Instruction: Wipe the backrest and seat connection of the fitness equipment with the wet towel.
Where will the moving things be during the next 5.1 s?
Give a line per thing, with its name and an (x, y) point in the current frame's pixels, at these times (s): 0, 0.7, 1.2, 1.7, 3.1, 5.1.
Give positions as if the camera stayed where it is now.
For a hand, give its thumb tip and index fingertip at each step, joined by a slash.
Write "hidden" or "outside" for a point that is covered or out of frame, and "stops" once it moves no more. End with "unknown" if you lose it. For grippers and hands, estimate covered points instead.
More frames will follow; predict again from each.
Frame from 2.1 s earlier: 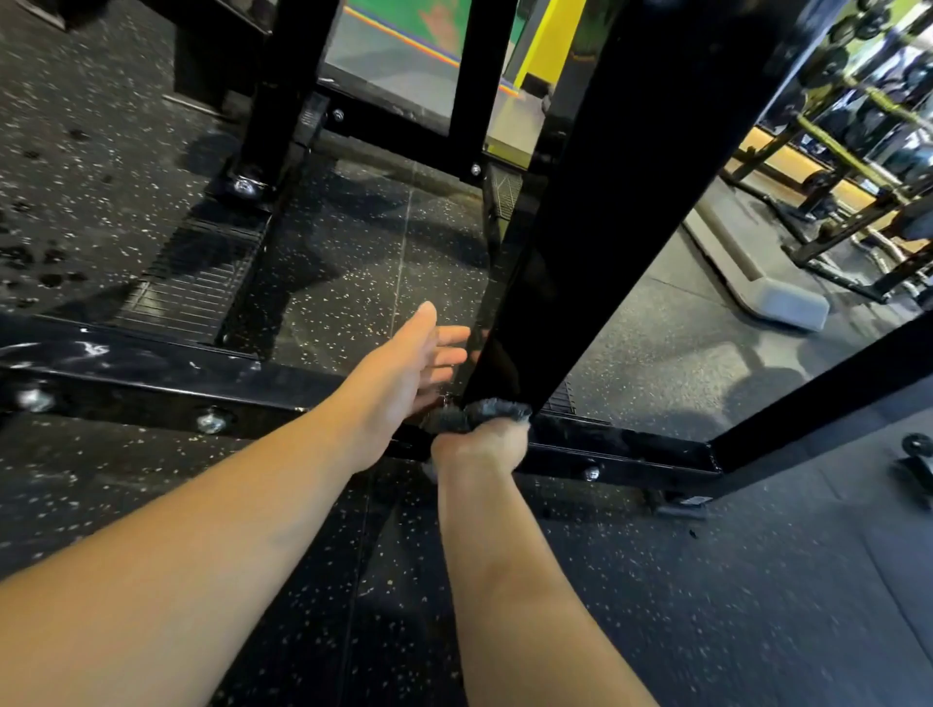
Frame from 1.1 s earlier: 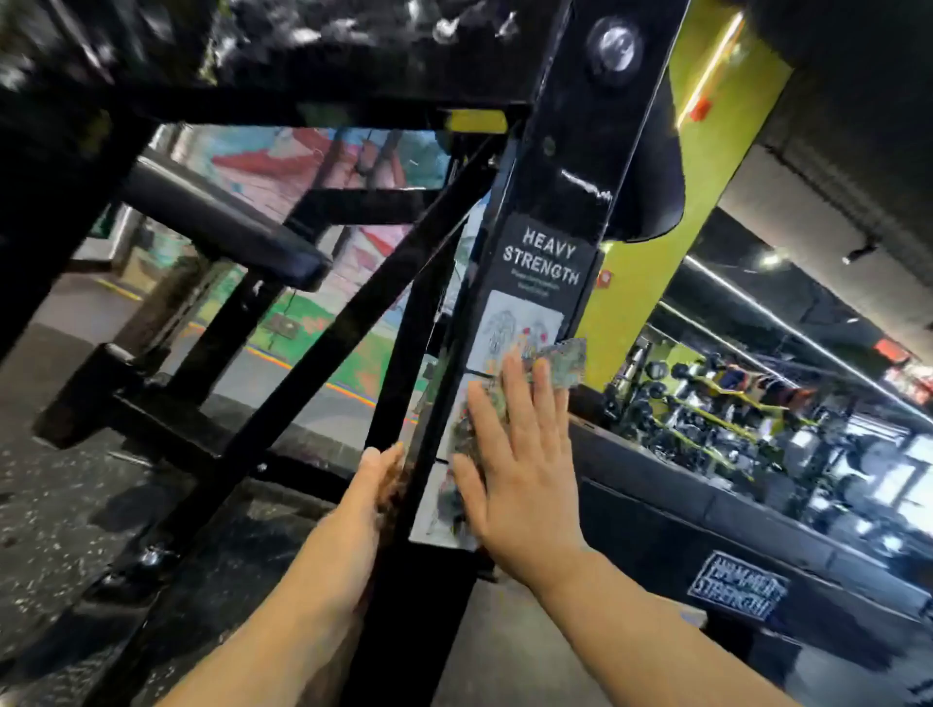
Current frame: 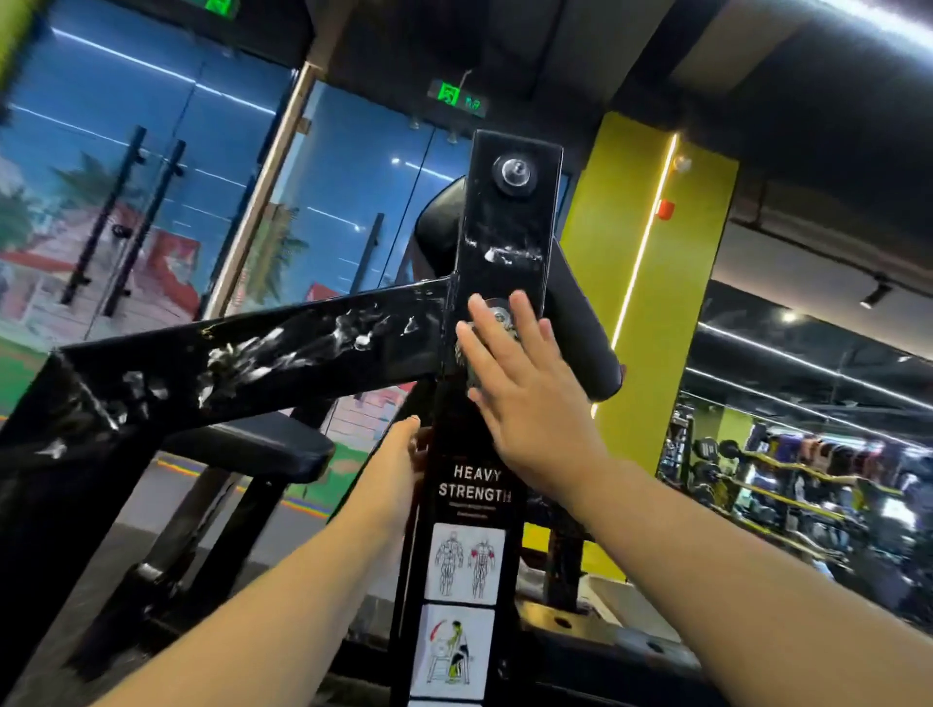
grey-green wet towel: (469, 364) (520, 333) (506, 306) (491, 278) (505, 232) (551, 299)
left hand: (428, 424)/(461, 442) (418, 225)/(411, 237) (402, 269)/(403, 299) (407, 275)/(407, 306) (406, 292)/(419, 297) (495, 138)/(481, 112)
right hand: (475, 380)/(470, 319) (518, 341)/(520, 275) (464, 240)/(455, 189) (491, 292)/(473, 235) (486, 242)/(517, 192) (542, 293)/(573, 260)

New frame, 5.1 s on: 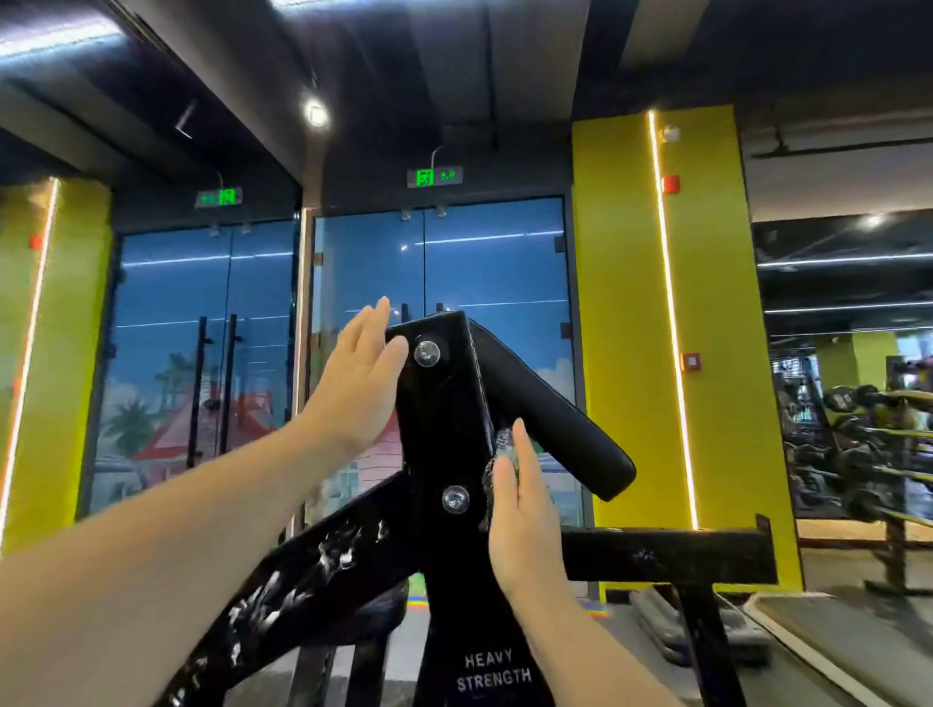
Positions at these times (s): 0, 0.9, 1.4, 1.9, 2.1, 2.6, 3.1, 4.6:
grey-green wet towel: (503, 452) (481, 371) (487, 393) (496, 382) (520, 509) (524, 516) (484, 358) (506, 400)
right hand: (492, 452)/(514, 403) (471, 374)/(479, 339) (480, 395)/(489, 365) (491, 380)/(494, 357) (514, 503)/(522, 482) (521, 498)/(533, 512) (484, 354)/(498, 354) (493, 408)/(515, 380)

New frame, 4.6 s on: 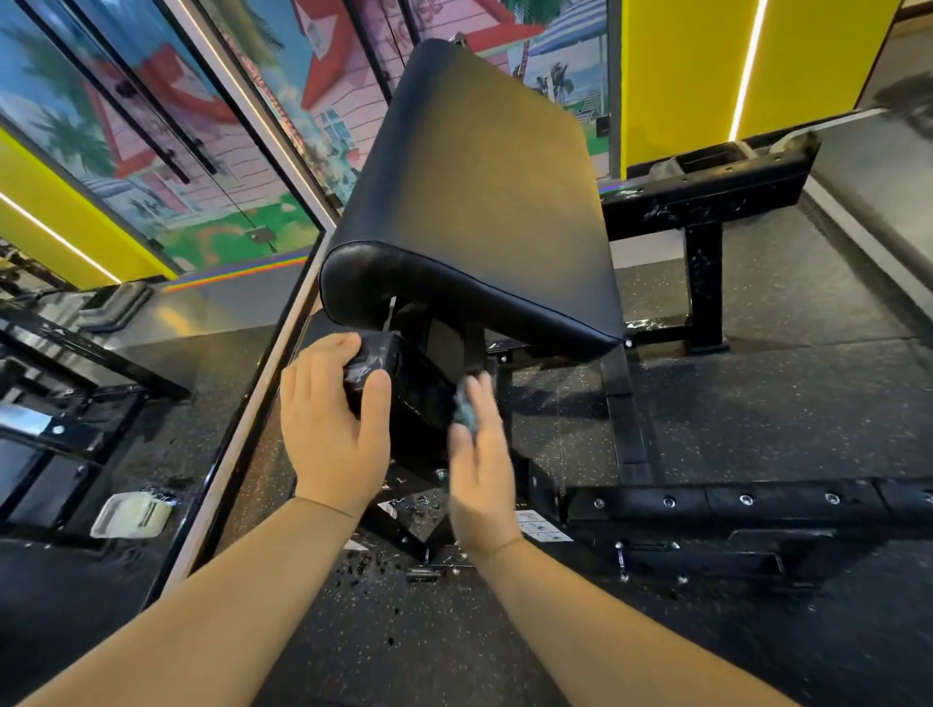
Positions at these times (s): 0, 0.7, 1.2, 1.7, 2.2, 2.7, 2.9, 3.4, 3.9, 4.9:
grey-green wet towel: (465, 408) (514, 440) (437, 391) (420, 379) (401, 366) (379, 351) (331, 362) (327, 378) (317, 376) (306, 372)
left hand: (372, 363)/(358, 342) (372, 362)/(358, 343) (373, 359)/(358, 341) (350, 360)/(355, 338) (356, 361)/(357, 342) (324, 348)/(351, 325) (344, 421)/(326, 344) (369, 429)/(358, 374) (369, 428)/(363, 369) (372, 425)/(363, 362)
right hand: (455, 415)/(470, 369) (518, 407)/(489, 394) (450, 360)/(440, 331) (503, 418)/(507, 400) (503, 419)/(507, 399) (371, 339)/(364, 298) (306, 373)/(327, 328) (281, 387)/(333, 332) (289, 368)/(311, 330) (279, 375)/(300, 342)

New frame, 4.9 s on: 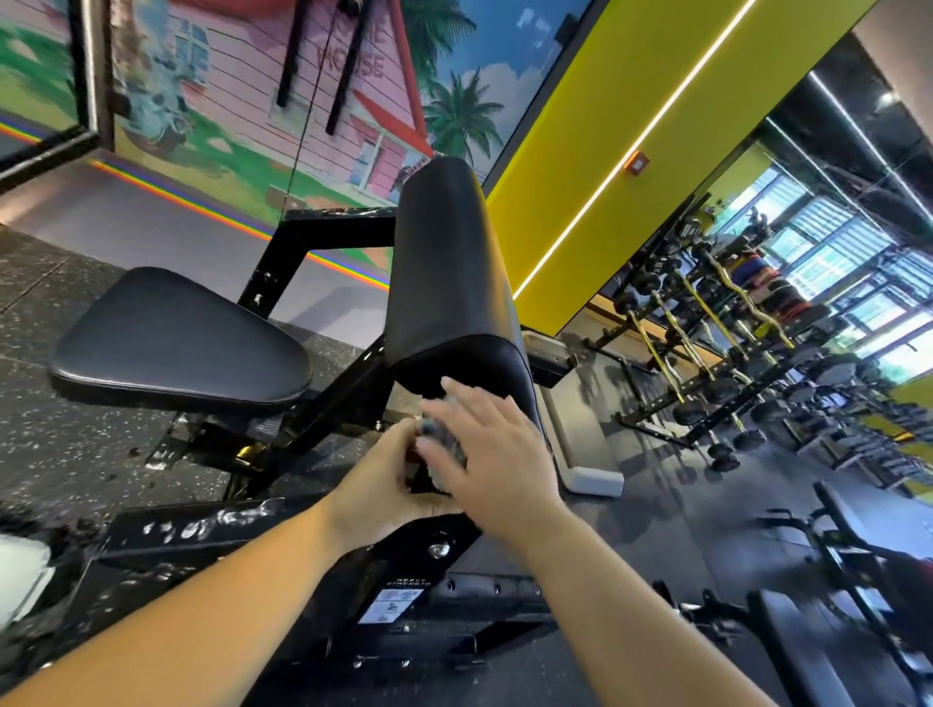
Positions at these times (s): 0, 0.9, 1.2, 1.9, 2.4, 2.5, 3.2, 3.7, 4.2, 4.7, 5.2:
grey-green wet towel: (437, 436) (504, 424) (439, 435) (504, 444) (404, 421) (465, 431) (581, 511) (513, 425) (552, 453) (519, 556) (498, 455)
left hand: (459, 501)/(450, 435) (470, 508)/(452, 446) (462, 495)/(455, 447) (467, 512)/(446, 419) (427, 475)/(450, 454) (463, 511)/(455, 442) (457, 501)/(449, 430) (397, 486)/(434, 450) (412, 439)/(444, 448) (452, 405)/(459, 419) (455, 392)/(481, 433)
right hand: (419, 431)/(414, 397) (486, 426)/(496, 378) (422, 427)/(420, 400) (505, 404)/(498, 393) (411, 440)/(396, 433) (476, 449)/(461, 428) (554, 493)/(560, 462) (392, 441)/(393, 390) (448, 440)/(436, 430) (592, 525)/(601, 500) (507, 442)/(554, 435)

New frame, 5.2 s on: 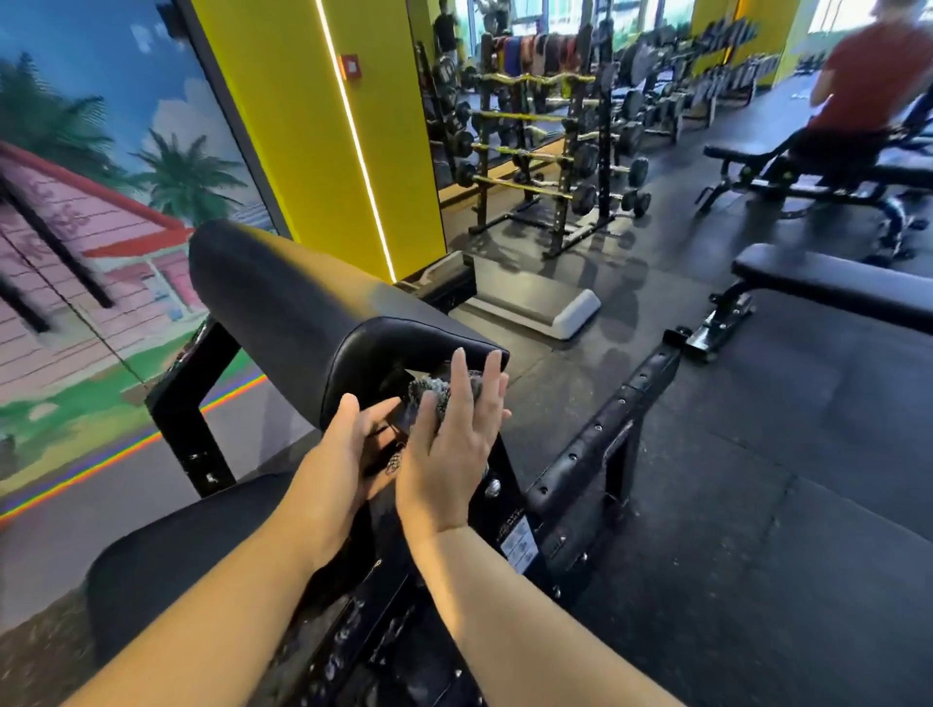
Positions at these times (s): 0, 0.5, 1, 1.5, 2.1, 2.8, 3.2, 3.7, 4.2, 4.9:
grey-green wet towel: (434, 401) (423, 407) (422, 433) (478, 446) (469, 474) (447, 473) (444, 516) (521, 486) (491, 496) (393, 569)
left hand: (361, 397)/(414, 398) (363, 392)/(413, 396) (360, 402)/(416, 397) (362, 408)/(410, 398) (399, 436)/(424, 416) (384, 442)/(426, 428) (379, 461)/(410, 445) (398, 486)/(411, 482) (353, 554)/(382, 545) (329, 560)/(378, 558)
right hand: (429, 387)/(456, 345) (435, 381)/(465, 341) (411, 466)/(406, 416) (462, 449)/(494, 410) (453, 484)/(485, 448) (461, 460)/(485, 422) (443, 515)/(472, 485) (531, 485)/(542, 473) (476, 503)/(513, 481) (348, 566)/(422, 535)

